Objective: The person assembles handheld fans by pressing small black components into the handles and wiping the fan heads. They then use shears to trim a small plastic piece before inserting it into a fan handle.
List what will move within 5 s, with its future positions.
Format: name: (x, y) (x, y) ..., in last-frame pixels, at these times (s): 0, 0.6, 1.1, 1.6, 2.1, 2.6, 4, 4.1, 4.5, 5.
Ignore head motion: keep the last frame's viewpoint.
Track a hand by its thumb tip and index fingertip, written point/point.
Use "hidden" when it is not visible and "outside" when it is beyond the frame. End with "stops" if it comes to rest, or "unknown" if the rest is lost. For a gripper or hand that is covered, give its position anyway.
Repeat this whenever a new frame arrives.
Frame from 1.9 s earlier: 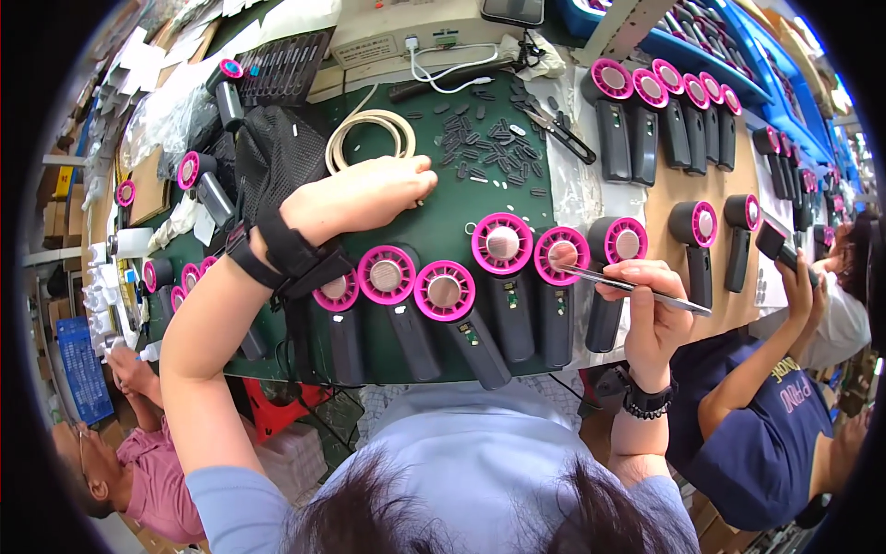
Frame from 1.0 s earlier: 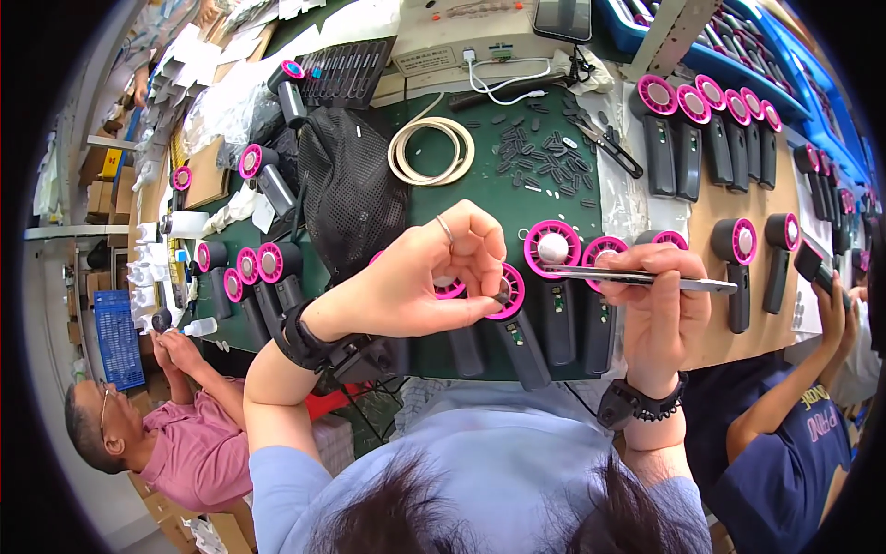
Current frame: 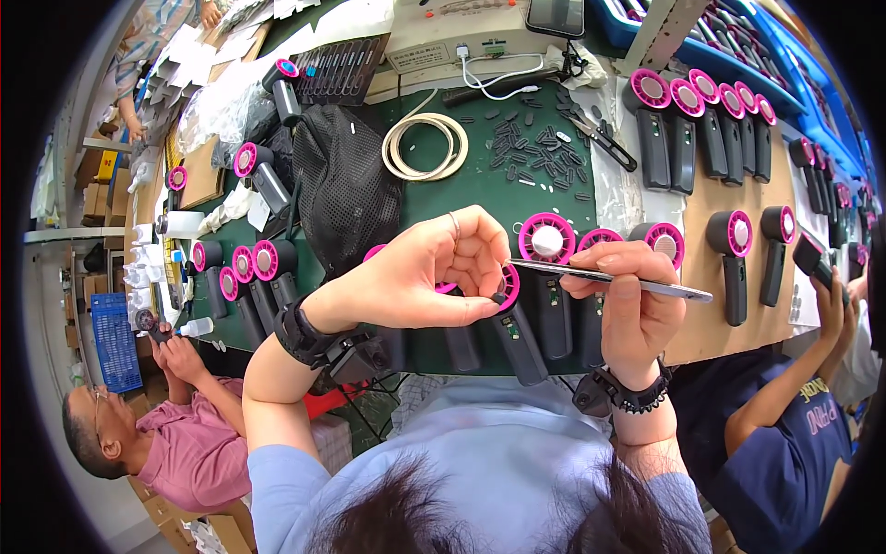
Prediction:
metal tweezers: (612, 278) (645, 263) (638, 263) (635, 274) (715, 325) (689, 334) (672, 348) (672, 348) (675, 346) (756, 312)
tiny white insert: hidden (559, 245) (555, 251) (549, 264) (664, 294) (647, 291) (653, 294) (653, 294) (656, 292) hidden
left hand: (492, 314)/(503, 265) (464, 214)/(467, 202) (530, 270)/(540, 258) (526, 275)/(535, 273) (499, 286)/(513, 274) (495, 294)/(509, 284) (485, 294)/(500, 285) stops
right hand: (625, 275)/(600, 264) (660, 256)/(648, 229) (666, 257)/(653, 229) (661, 268)/(648, 240) (725, 318)/(724, 299) (696, 327)/(699, 317) (668, 335)/(670, 330) (668, 336)/(670, 330) (673, 337)/(675, 330) (749, 301)/(758, 290)

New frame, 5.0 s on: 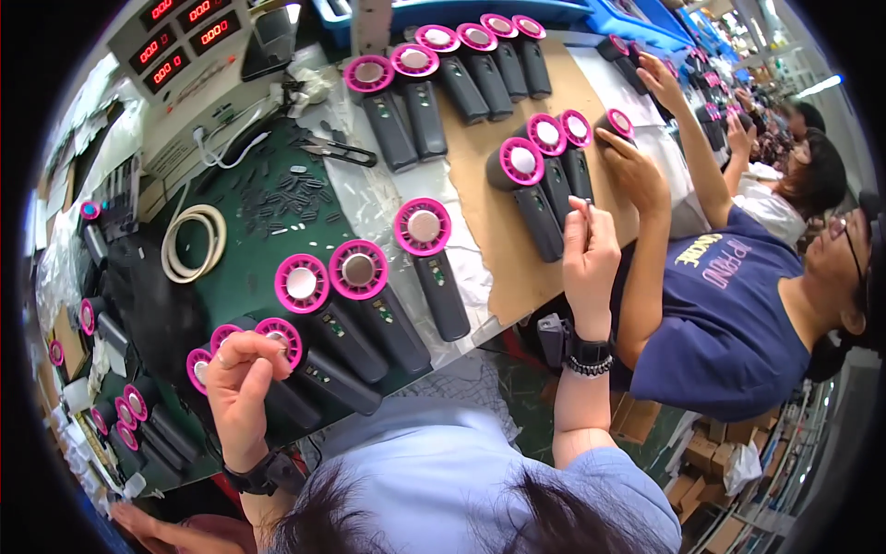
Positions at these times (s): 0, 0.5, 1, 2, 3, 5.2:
metal tweezers: (587, 226) (529, 251) (602, 288) (432, 295) (483, 273) (549, 275)
black handheld fan with pink head: (529, 195) (497, 225) (477, 235) stops
tiny white insert: hidden hidden hidden (362, 316) (411, 282) (485, 253)
left hand: (266, 359)/(276, 345) (311, 357)/(323, 338) (350, 367)/(358, 344) (349, 335)/(347, 312) (346, 349)/(345, 326) (278, 340)/(276, 328)
right hand: (571, 219)/(579, 204) (501, 268)/(522, 227) (566, 265)/(552, 236) (433, 300)/(442, 276) (493, 271)/(504, 266) (535, 272)/(539, 265)

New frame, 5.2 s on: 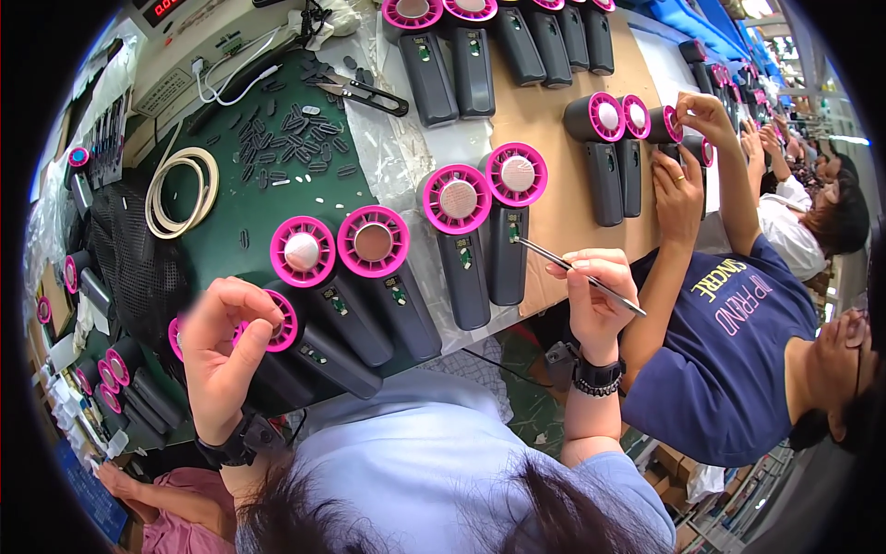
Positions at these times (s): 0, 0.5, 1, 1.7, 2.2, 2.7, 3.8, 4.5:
metal tweezers: (581, 276) (581, 273) (580, 268) (581, 267) (570, 285) (579, 283) (612, 258) (633, 230)
right hand: (567, 270)/(574, 263) (565, 267)/(568, 260) (569, 264)/(576, 257) (568, 265)/(576, 262) (557, 277)/(560, 279) (563, 276)/(565, 272) (626, 264)/(620, 246) (668, 240)/(637, 215)

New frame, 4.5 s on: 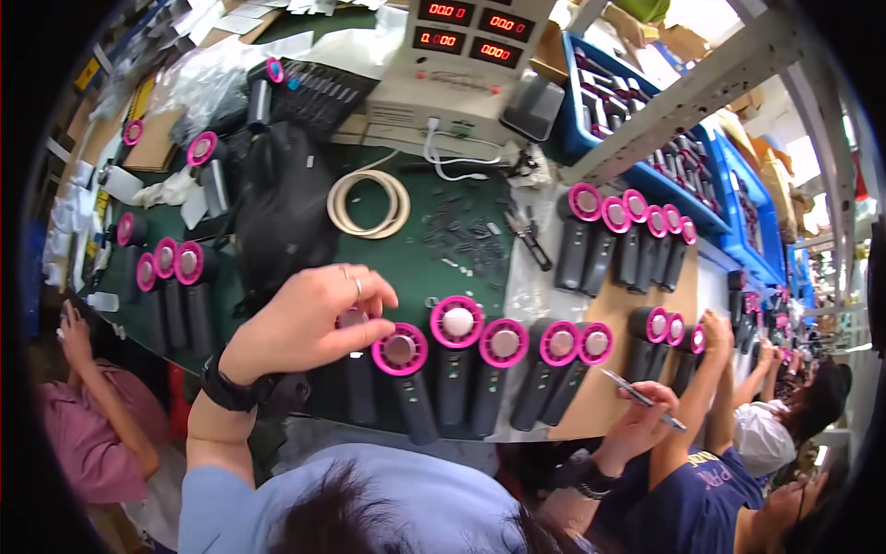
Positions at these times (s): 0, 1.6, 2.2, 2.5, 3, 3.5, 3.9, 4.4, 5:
metal tweezers: (644, 399) (537, 408) (578, 333) (530, 302) (522, 297) (514, 290) (505, 284) stops
small black plastic cap: hidden hidden hidden hidden hidden (485, 223) (490, 232) (392, 365) (398, 410)
left hand: (378, 329)/(382, 308) (347, 238)/(344, 230) (347, 248)/(353, 229) (348, 253)/(362, 225) (330, 263)/(340, 229) (323, 304)/(328, 269) (359, 378)/(365, 355) (395, 383)/(381, 365) (394, 421)/(382, 414)
right hand: (665, 407)/(651, 389) (508, 401)/(527, 365) (566, 321)/(553, 281) (524, 277)/(516, 273) (507, 234)/(503, 223) (493, 229)/(493, 212) (492, 239)/(481, 227) (404, 368)/(395, 358) (401, 423)/(394, 409)

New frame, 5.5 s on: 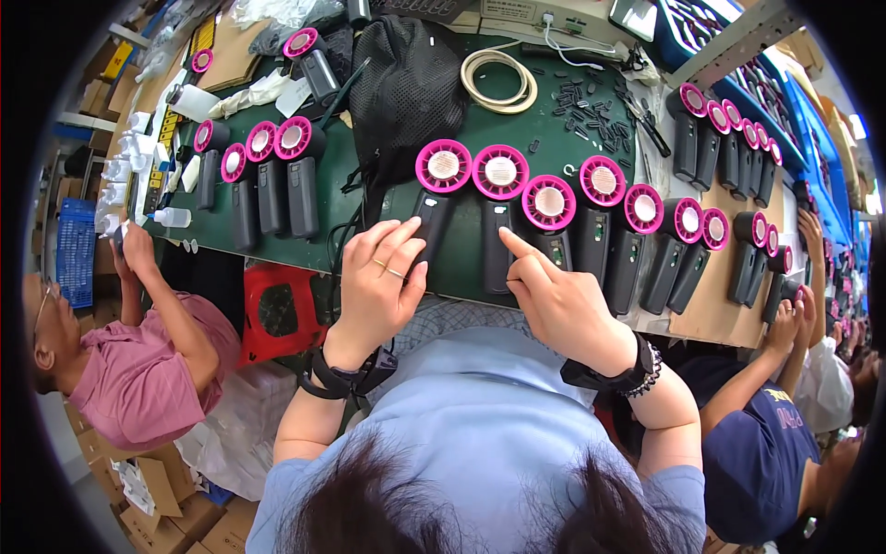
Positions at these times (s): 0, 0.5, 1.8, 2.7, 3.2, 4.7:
left hand: (417, 261)/(420, 244) (433, 272)/(436, 243) (528, 330)/(545, 319) (530, 331)/(541, 318) (525, 327)/(544, 320) (511, 314)/(542, 280)
right hand: (520, 287)/(526, 281) (532, 288)/(535, 282) (551, 246)/(553, 242) (558, 264)/(547, 244) (559, 268)/(549, 244) (612, 157)/(612, 149)

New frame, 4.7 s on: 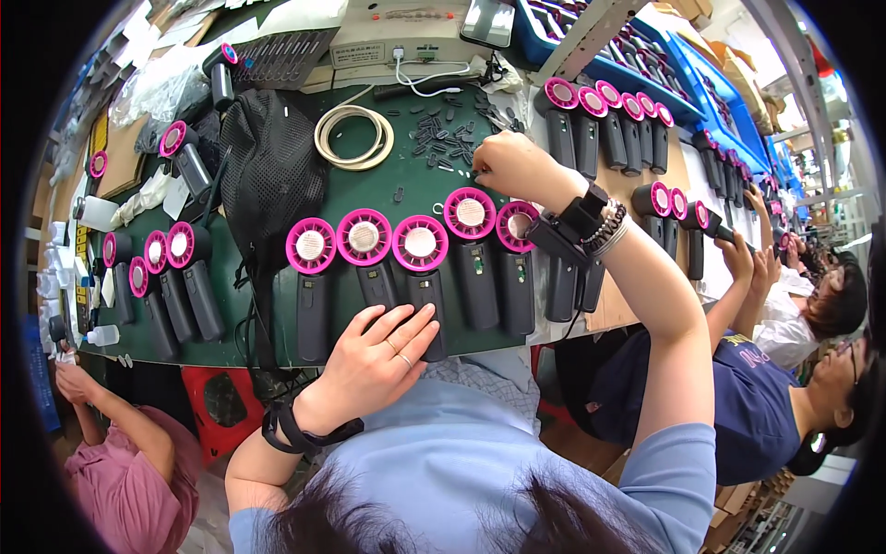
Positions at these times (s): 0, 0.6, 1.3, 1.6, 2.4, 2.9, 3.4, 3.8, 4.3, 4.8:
small black plastic cap: hidden hidden hidden (509, 166) (501, 275) (485, 276) (494, 310) (492, 312) (479, 304) (492, 313)
right hand: (484, 176)/(483, 167) (487, 178)/(481, 170) (497, 174)/(491, 162) (518, 169)/(505, 156) (511, 269)/(497, 260) (494, 271)/(496, 255) (506, 311)/(538, 298) (506, 312)/(540, 314) (493, 306)/(529, 314) (505, 313)/(550, 297)

